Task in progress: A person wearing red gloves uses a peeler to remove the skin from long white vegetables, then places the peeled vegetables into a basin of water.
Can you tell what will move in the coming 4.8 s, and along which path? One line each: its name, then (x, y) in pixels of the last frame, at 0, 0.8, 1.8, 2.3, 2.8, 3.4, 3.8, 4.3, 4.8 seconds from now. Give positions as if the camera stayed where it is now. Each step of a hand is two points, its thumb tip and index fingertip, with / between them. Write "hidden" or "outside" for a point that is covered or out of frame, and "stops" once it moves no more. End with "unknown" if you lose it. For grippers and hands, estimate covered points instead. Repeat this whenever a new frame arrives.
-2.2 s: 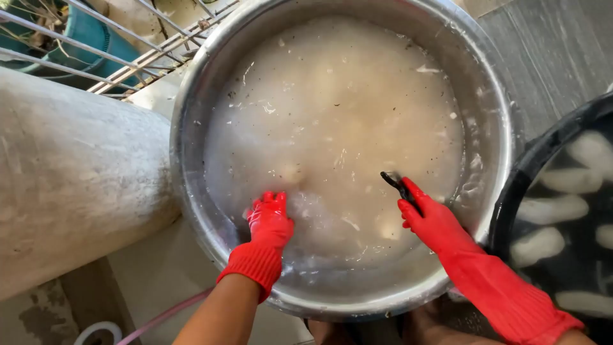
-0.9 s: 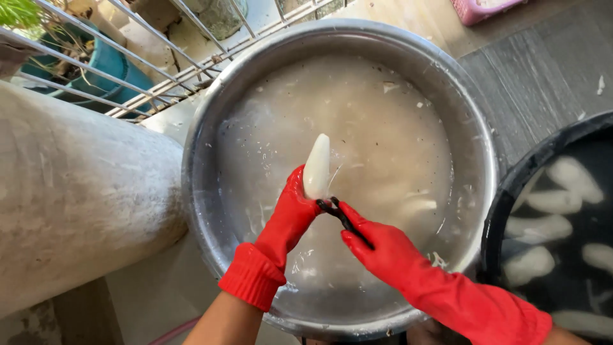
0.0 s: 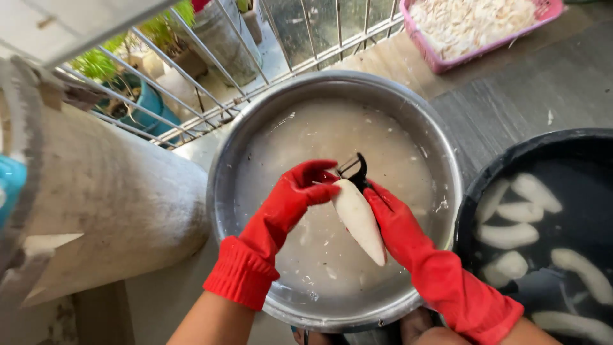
black Y-shaped peeler: (358, 176) (362, 215) (332, 211) (344, 226) (388, 209) (360, 246) (363, 221) (360, 203) (362, 235)
tapered white vegetable: (359, 219) (329, 222) (304, 201) (299, 191) (301, 216) (310, 229) (318, 226) (323, 222) (306, 215)
left hand: (341, 190)/(333, 163) (343, 240)/(341, 187) (298, 172)/(278, 170) (288, 162)/(275, 162) (294, 184)/(314, 174) (332, 248)/(329, 184) (330, 238)/(336, 181) (335, 231)/(330, 169) (314, 215)/(312, 165)
right hand: (366, 189)/(363, 180) (376, 246)/(371, 201) (342, 244)/(350, 224) (356, 257)/(342, 222) (391, 234)/(390, 198) (370, 278)/(361, 242) (371, 255)/(368, 216) (363, 234)/(361, 192) (373, 270)/(366, 226)

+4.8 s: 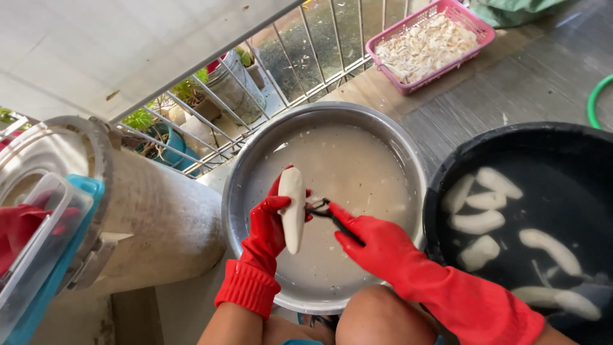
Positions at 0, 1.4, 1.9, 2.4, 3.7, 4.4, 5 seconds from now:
black Y-shaped peeler: (329, 214) (345, 218) (352, 239) (356, 251) (365, 263) (364, 234) (312, 167)
tapered white vegetable: (292, 209) (306, 181) (391, 228) (468, 184) stops
long white vegetable with brown spots: hidden hidden hidden hidden hidden (311, 227) (290, 191)
left hand: (289, 200)/(290, 169) (314, 203)/(304, 168) (391, 244)/(391, 213) (351, 217)/(361, 208) (361, 223)/(360, 198) (304, 204)/(316, 205) (269, 164)/(291, 167)
right hand: (338, 237)/(331, 208) (354, 237)/(354, 224) (364, 265)/(372, 272) (364, 266)/(358, 246) (375, 275)/(367, 256) (369, 245)/(364, 226) (318, 187)/(317, 163)

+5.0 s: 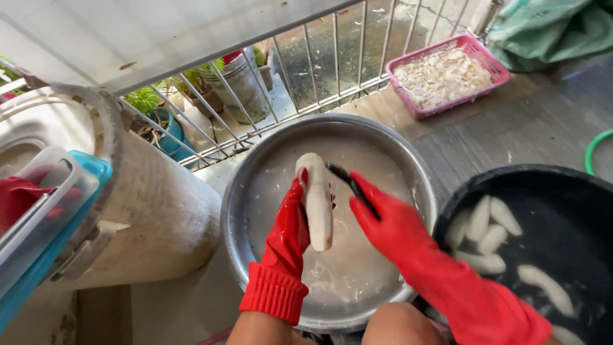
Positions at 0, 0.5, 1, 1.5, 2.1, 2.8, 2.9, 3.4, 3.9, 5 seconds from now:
black Y-shaped peeler: (349, 180) (336, 176) (329, 174) (328, 186) (345, 207) (348, 177) (346, 211) (350, 223) (347, 210) (342, 192)
long white vegetable with brown spots: (317, 201) (321, 201) (322, 193) (319, 189) (320, 195) (333, 198) (326, 196) (319, 190) (310, 184) (316, 188)
left hand: (303, 170)/(319, 176) (295, 160)/(316, 167) (293, 165)/(320, 157) (296, 164)/(319, 159) (293, 167)/(324, 170) (326, 167)/(330, 163) (319, 161)/(321, 152) (297, 157)/(313, 155) (279, 162)/(306, 163) (302, 161)/(301, 153)
right hand: (353, 202)/(352, 177) (337, 194)/(335, 168) (339, 199)/(335, 164) (335, 211)/(335, 187) (352, 232)/(348, 204) (352, 205)/(354, 173) (355, 236)/(352, 210) (357, 248)/(358, 225) (358, 237)/(351, 199) (349, 216)/(346, 189)

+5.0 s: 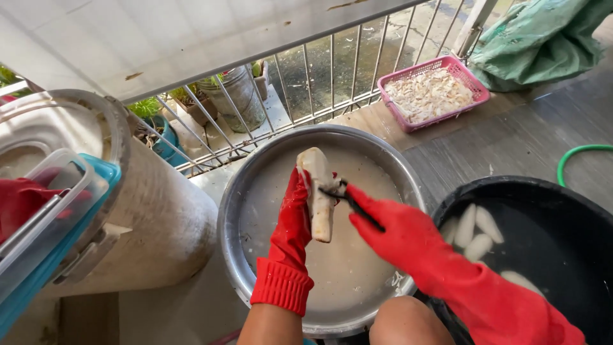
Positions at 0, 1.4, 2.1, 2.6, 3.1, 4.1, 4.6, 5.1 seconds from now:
black Y-shaped peeler: (345, 196) (342, 224) (330, 181) (326, 194) (337, 152) (334, 171) (332, 205) (343, 235)
long white vegetable with brown spots: (319, 194) (304, 177) (311, 181) (305, 181) (330, 193) (325, 190) (310, 182) (298, 183)
left hand: (307, 168)/(304, 160) (280, 161)/(291, 152) (288, 166)/(309, 154) (285, 169)/(298, 160) (309, 176)/(318, 170) (305, 168)/(323, 166) (284, 165)/(319, 161) (272, 166)/(297, 156)
right hand: (352, 219)/(348, 194) (351, 251)/(348, 232) (340, 208)/(337, 172) (333, 217)/(331, 188) (339, 177)/(342, 152) (344, 193)/(338, 159) (342, 233)/(338, 195) (359, 260)/(347, 225)

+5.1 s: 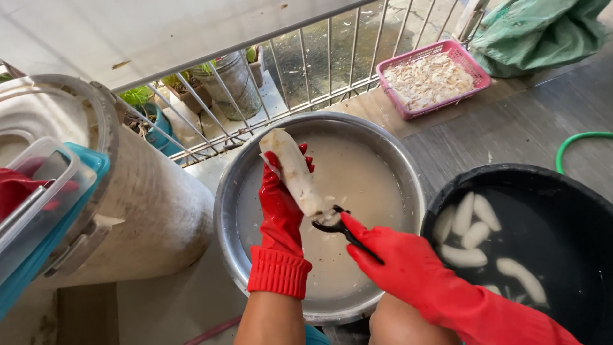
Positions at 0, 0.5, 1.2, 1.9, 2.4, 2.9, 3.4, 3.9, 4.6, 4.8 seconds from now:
black Y-shaped peeler: (339, 225) (348, 201) (344, 150) (345, 195) (348, 184) (340, 196) (336, 215) (347, 214) (334, 208) (348, 188)
long white vegetable with brown spots: (293, 172) (296, 170) (328, 180) (316, 179) (316, 177) (307, 175) (293, 169) (297, 168) (301, 171) (301, 173)
left hand: (266, 154)/(292, 144) (277, 154)/(285, 147) (319, 153)/(307, 131) (305, 140)/(298, 130) (298, 151)/(296, 142) (287, 153)/(294, 142) (274, 160)/(264, 147) (274, 148)/(286, 142) (270, 154)/(296, 146) (275, 153)/(296, 148)
right hand: (355, 251)/(343, 215) (357, 226)/(352, 198) (347, 176)/(350, 147) (350, 219)/(350, 190) (350, 208)/(351, 186) (351, 222)/(344, 182) (350, 236)/(342, 203) (357, 237)/(352, 212) (344, 231)/(338, 206) (351, 213)/(350, 178)

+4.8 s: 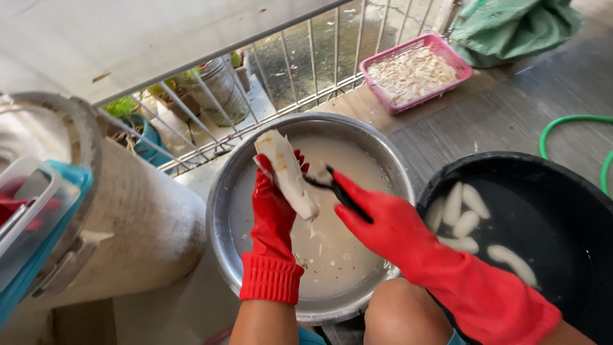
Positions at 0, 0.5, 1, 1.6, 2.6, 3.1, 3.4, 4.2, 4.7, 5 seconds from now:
black Y-shaped peeler: (332, 186) (322, 167) (322, 157) (313, 188) (336, 168) (329, 188) (322, 160) (323, 165) (322, 194) (315, 161)
long white vegetable with brown spots: (287, 174) (299, 180) (307, 179) (300, 174) (318, 192) (311, 188) (314, 187) (316, 184) (303, 182) (310, 185)
left hand: (260, 156)/(281, 150) (277, 150)/(291, 146) (283, 154)/(301, 148) (283, 144)/(284, 135) (309, 163)/(302, 135) (287, 157)/(293, 135) (287, 156)/(298, 136) (304, 155)/(313, 152) (272, 153)/(292, 147) (290, 149)/(297, 145)
right hand: (337, 210)/(334, 177) (328, 195)/(327, 160) (326, 180)/(329, 148) (319, 214)/(319, 176) (340, 197)/(344, 164) (339, 211)/(339, 172) (331, 189)/(331, 149) (330, 196)/(332, 161) (329, 213)/(327, 181) (322, 188)/(324, 160)

